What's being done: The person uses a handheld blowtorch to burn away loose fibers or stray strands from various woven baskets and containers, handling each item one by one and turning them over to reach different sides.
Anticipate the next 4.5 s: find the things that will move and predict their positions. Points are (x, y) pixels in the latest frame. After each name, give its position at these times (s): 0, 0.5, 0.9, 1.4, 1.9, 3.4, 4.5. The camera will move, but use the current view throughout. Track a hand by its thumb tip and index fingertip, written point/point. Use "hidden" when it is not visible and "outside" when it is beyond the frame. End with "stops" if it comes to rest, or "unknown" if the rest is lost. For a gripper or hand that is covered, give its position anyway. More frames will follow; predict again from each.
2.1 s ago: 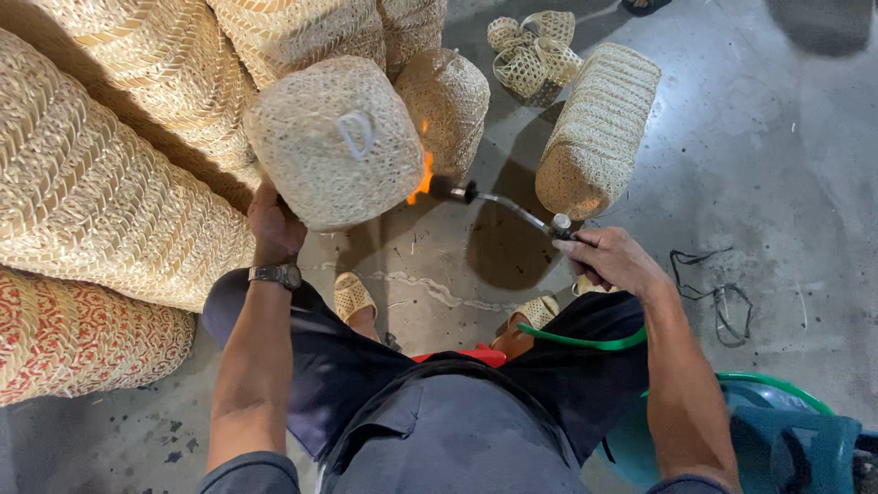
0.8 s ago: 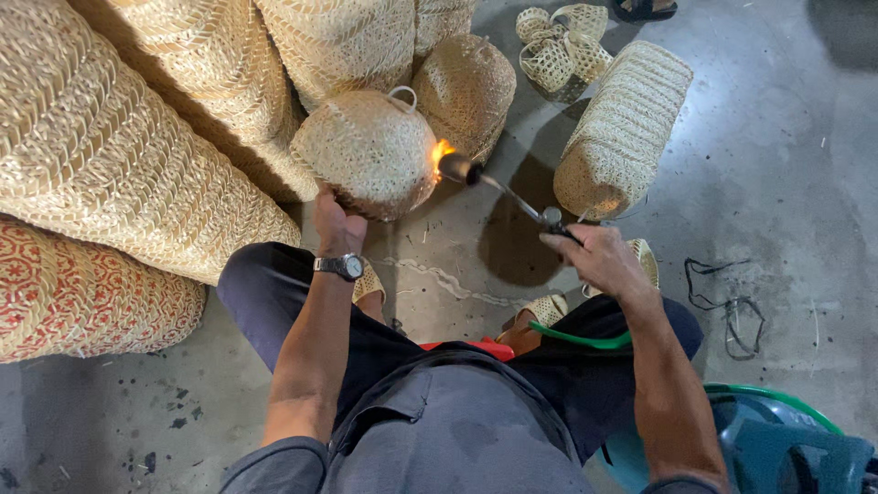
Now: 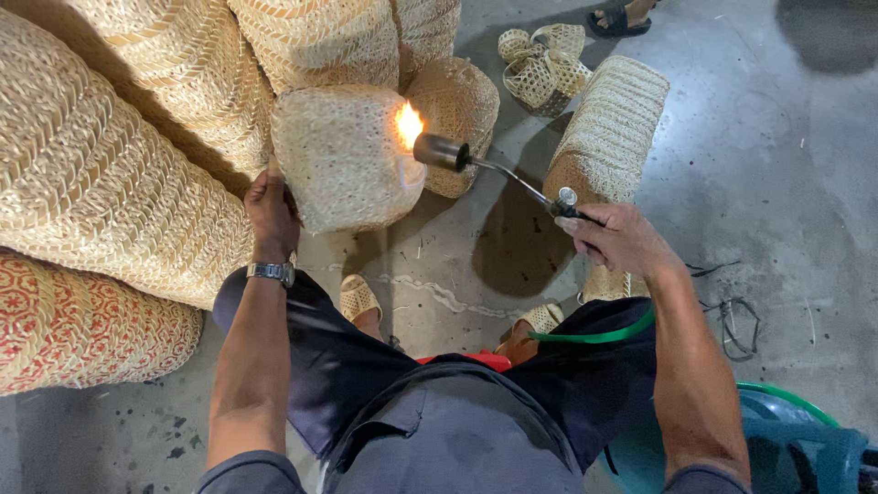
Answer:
gas blowtorch with green hose: (505, 173) (530, 158) (530, 170) (494, 209) (534, 178) (617, 117) (608, 101)
woven basket with loop handle: (347, 158) (362, 160) (348, 136) (355, 139) (361, 151) (423, 177) (429, 95)
left hand: (275, 169)/(288, 171) (294, 186)/(312, 174) (304, 188)/(316, 168) (302, 176)/(314, 165) (293, 173)/(309, 180) (370, 187)/(377, 179) (396, 129)/(386, 139)
right hand: (565, 225)/(586, 251) (585, 212)/(594, 235) (581, 219)/(593, 242) (550, 253)/(563, 273) (589, 231)/(597, 254) (626, 173)/(621, 199) (608, 151)/(600, 175)

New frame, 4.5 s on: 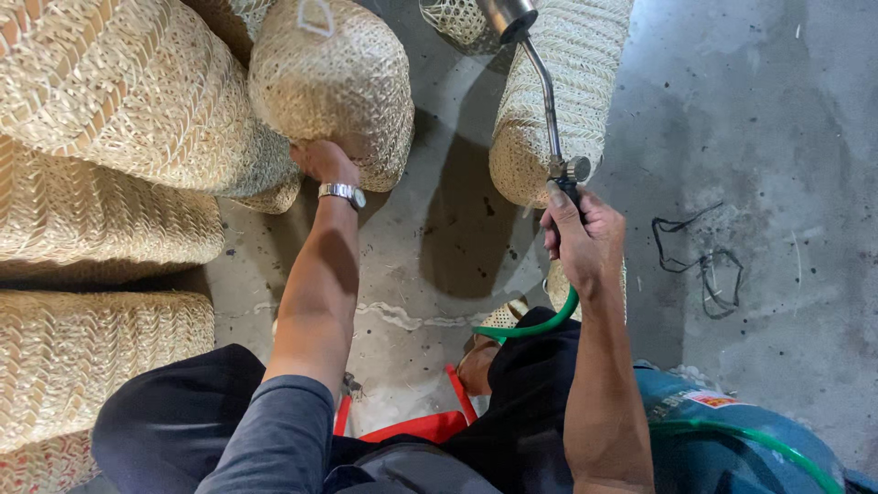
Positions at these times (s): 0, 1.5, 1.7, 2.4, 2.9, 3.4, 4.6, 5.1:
gas blowtorch with green hose: (550, 110) (724, 132) (715, 131) (694, 119) (694, 113) (658, 132) (552, 170) (498, 175)
woven basket with loop handle: (329, 75) (347, 54) stops
long stack of nested woven baskets: (560, 96) (550, 97) (547, 97) (559, 102) (570, 137) (576, 185) (580, 219) (580, 219)
woven basket with loop handle: hidden hidden hidden hidden hidden hidden (370, 276) (382, 319)
short stack of nested woven baskets: hidden hidden hidden hidden hidden hidden (440, 313) (441, 369)
left hand: (295, 135)/(290, 144) (517, 157)/(491, 152) (532, 136)/(523, 85) (601, 205)/(596, 163) (476, 124)/(449, 106) (491, 212)/(483, 215) (420, 318)/(415, 319) (432, 352)/(427, 365)
right hand: (555, 189)/(548, 220) (671, 208)/(658, 221) (667, 210)/(652, 224) (651, 202)/(646, 209) (651, 198)/(648, 203) (630, 212)/(632, 215) (539, 262)/(546, 264) (458, 264)/(505, 247)

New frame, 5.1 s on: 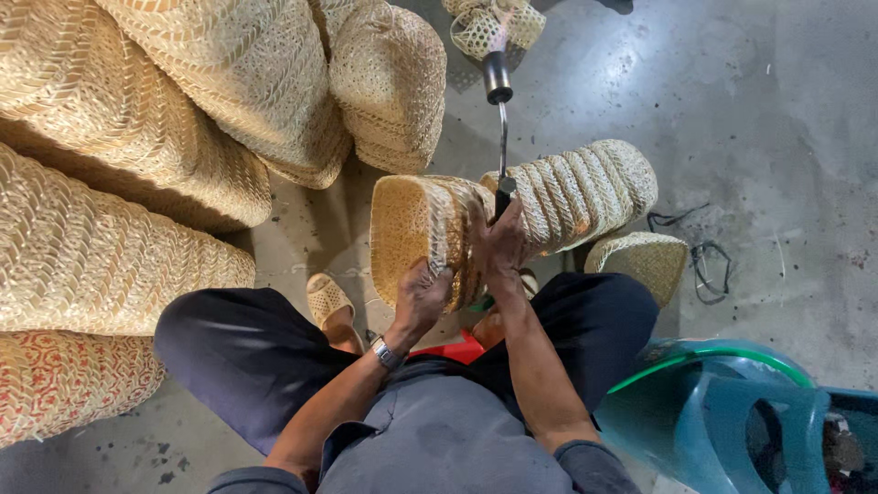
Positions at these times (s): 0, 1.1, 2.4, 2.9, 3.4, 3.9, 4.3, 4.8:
gas blowtorch with green hose: (503, 137) (534, 134) (383, 198) (358, 199) (380, 184) (416, 163) (418, 164) (431, 196)
woven basket with loop handle: (412, 240) (396, 218) (361, 179) (346, 188) (345, 184) (336, 179) (331, 175) (301, 160)
short stack of nested woven baskets: (461, 242) (453, 263) (351, 260) stops
left hand: (450, 268)/(445, 280) (424, 296)/(427, 291) (344, 250)/(333, 223) (329, 252)/(308, 215) (329, 253)/(314, 222) (322, 247)/(315, 228) (323, 245)/(309, 225) (310, 237)/(295, 217)
right hand: (472, 205)/(509, 200) (519, 208)/(528, 217) (428, 255)/(439, 248) (418, 255)/(428, 250) (425, 246)/(437, 246) (446, 224)/(461, 217) (454, 228)/(468, 228) (465, 252)/(481, 253)

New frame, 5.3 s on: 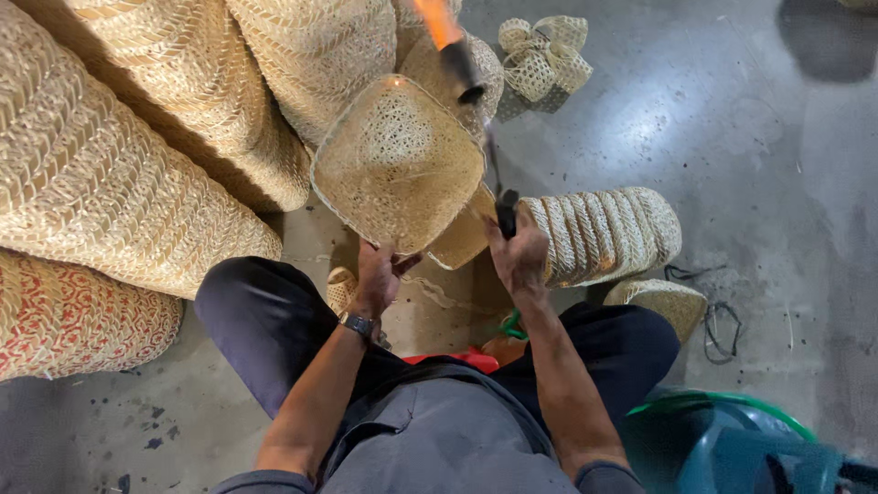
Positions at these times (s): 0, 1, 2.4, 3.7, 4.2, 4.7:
gas blowtorch with green hose: (490, 144) (522, 136) (435, 182) (461, 195) (441, 214) (411, 221)
woven basket with loop handle: (398, 167) (456, 239) (367, 183) (341, 164) (330, 160) (341, 157)
left hand: (395, 243)/(381, 221) (400, 260)/(405, 245) (358, 242)/(327, 228) (341, 230)/(334, 218) stops
right hand: (483, 218)/(501, 215) (525, 211)/(538, 213) (468, 238)/(478, 236) (488, 249)/(505, 254) (476, 265)/(492, 264) (454, 258)/(463, 251)

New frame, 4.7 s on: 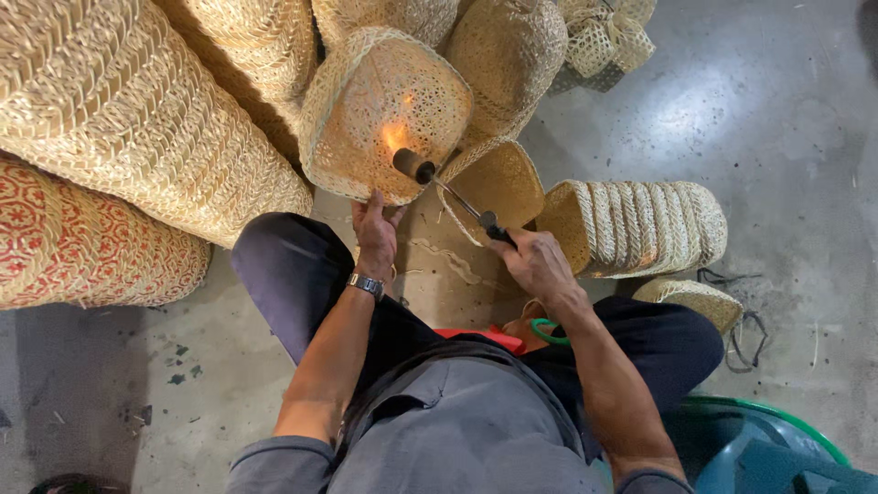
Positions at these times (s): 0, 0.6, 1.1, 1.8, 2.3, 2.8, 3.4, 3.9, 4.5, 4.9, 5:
gas blowtorch with green hose: (456, 196) (459, 156) (482, 175) (474, 169) (636, 173) (647, 188) (522, 196) (559, 189) (557, 167) (562, 182) (561, 195)
woven basket with loop handle: (386, 118) (402, 117) (409, 122) (436, 158) (456, 192) (457, 171) (414, 170) (404, 160) (381, 141) (369, 119) (365, 110)
left hand: (375, 192)/(367, 179) (383, 194)/(386, 183) (380, 191)/(387, 191) (394, 199)/(400, 202) (421, 161)/(415, 154) (462, 160)/(458, 134) (401, 145)/(398, 153) (339, 118)/(355, 121) (293, 108)/(319, 103) (284, 119)/(309, 107) (282, 118)/(308, 105)
right hand: (496, 241)/(505, 235) (489, 219)/(500, 219) (503, 239)/(518, 240) (504, 240)/(509, 231) (620, 253)/(610, 261) (631, 259)/(623, 279) (566, 255)/(570, 277) (593, 244)/(598, 268) (617, 243)/(617, 266) (616, 253)/(615, 273) (613, 258)/(616, 280)

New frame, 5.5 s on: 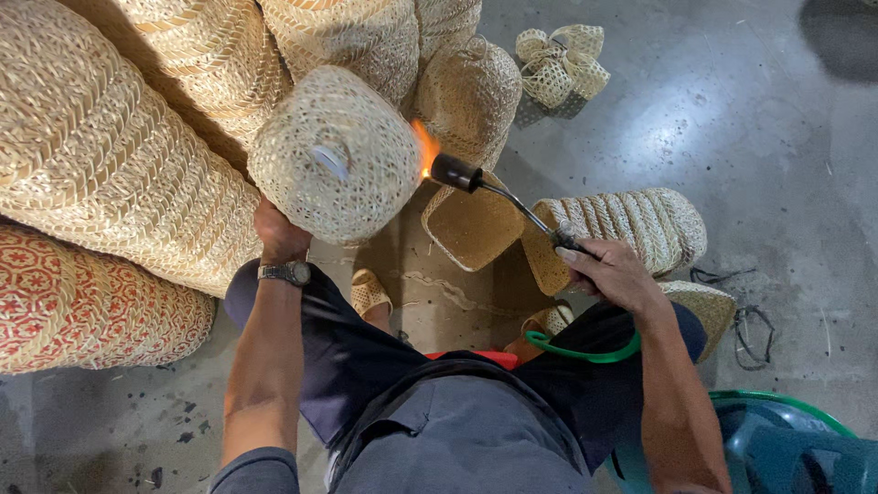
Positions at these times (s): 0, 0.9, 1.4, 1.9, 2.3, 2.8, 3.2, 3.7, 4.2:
gas blowtorch with green hose: (513, 199) (512, 197) (497, 216) (477, 186) (479, 192) (459, 219) (483, 213) (505, 216) (545, 178)
woven basket with loop handle: (336, 155) (345, 163) (357, 166) (384, 188) (385, 188) (368, 192) (351, 184) (357, 179) (372, 165)
left hand: (272, 183)/(292, 162) (266, 179)/(281, 175) (290, 177)/(308, 190) (340, 194)/(353, 205) (349, 200)/(361, 195) (329, 199)/(339, 183) (299, 207)/(314, 189) (298, 216)/(304, 200) (291, 163)/(309, 149)
right hand: (562, 255)/(572, 276) (560, 252)/(569, 274) (549, 259)/(563, 282) (537, 228)/(541, 241) (526, 229)/(540, 247) (518, 253)/(512, 247) (530, 258)/(538, 269) (551, 252)/(561, 273) (595, 225)/(601, 249)

